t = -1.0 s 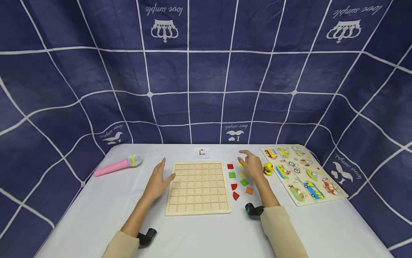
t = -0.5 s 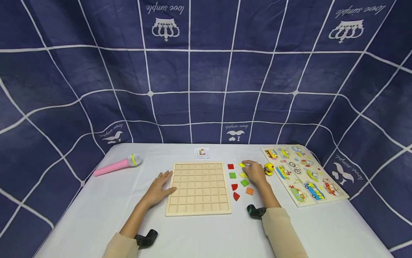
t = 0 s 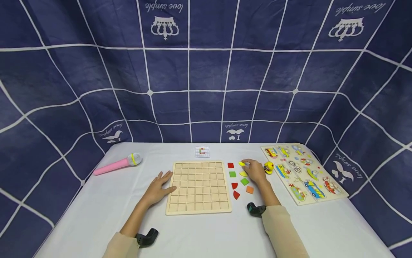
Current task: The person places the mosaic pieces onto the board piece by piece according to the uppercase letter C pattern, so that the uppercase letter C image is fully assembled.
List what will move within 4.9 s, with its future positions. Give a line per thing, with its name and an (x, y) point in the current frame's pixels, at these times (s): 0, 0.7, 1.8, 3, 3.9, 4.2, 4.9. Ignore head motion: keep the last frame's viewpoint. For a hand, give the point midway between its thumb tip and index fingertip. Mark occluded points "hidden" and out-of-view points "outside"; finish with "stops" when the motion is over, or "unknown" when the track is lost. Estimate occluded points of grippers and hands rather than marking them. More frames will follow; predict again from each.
yellow quarter-circle mosaic piece: (242, 164) (243, 164) (242, 166) (235, 160) (206, 167) stops
right hand: (241, 165) (244, 167) (244, 169) (233, 162) (202, 170) stops

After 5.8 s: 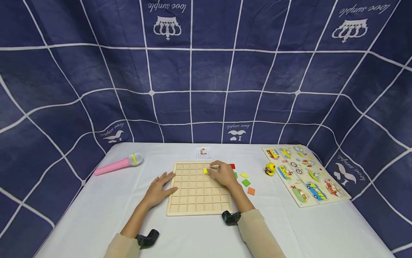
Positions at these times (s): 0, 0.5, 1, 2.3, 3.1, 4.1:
red square mosaic piece: (232, 166) (232, 166) (232, 166) (201, 167) (200, 171) (200, 171)
right hand: (207, 169) (227, 163) (232, 168) (198, 168) (198, 172) (235, 169)

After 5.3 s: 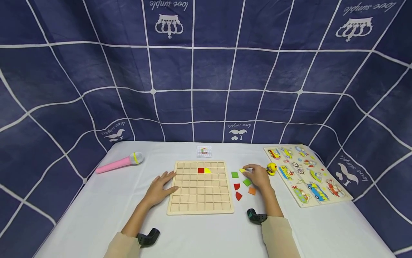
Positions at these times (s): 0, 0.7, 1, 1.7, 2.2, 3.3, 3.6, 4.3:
yellow quarter-circle mosaic piece: (243, 170) (243, 169) (243, 169) (242, 170) (242, 170) (200, 159) (194, 165) (194, 170)
right hand: (242, 172) (242, 172) (241, 171) (241, 172) (241, 172) (199, 161) (192, 167) (191, 172)

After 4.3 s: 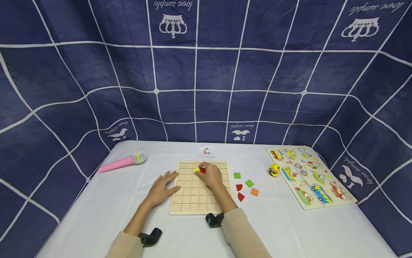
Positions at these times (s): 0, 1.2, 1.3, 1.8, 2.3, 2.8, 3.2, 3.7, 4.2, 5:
green square mosaic piece: (237, 176) hidden hidden (237, 175) (235, 171) (211, 166) (197, 169) (196, 176) stops
right hand: (194, 172) (216, 169) (221, 169) (237, 176) (235, 173) (210, 169) (197, 171) (194, 178) (195, 177) (213, 175)

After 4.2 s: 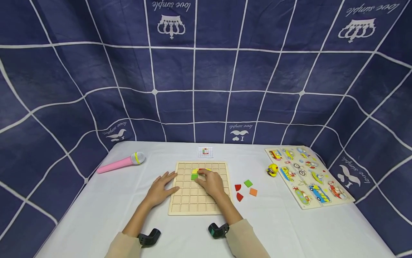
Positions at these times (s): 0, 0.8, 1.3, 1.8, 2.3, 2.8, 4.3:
green square mosaic piece: (248, 183) (248, 183) (248, 183) (247, 182) (246, 178) (237, 172) (194, 184)
right hand: (194, 178) (212, 175) (236, 177) (244, 185) (245, 181) (236, 176) (192, 185)

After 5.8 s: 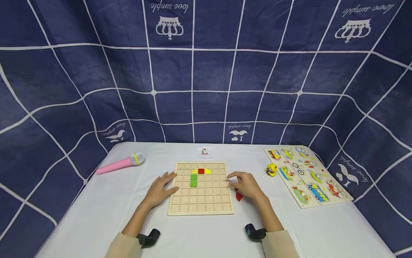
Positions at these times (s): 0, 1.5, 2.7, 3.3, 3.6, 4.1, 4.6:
red quarter-circle mosaic piece: (236, 188) (236, 182) (201, 181) (194, 190) stops
right hand: (225, 183) (236, 186) (200, 184) (191, 193) (191, 193) (193, 192) (212, 186)

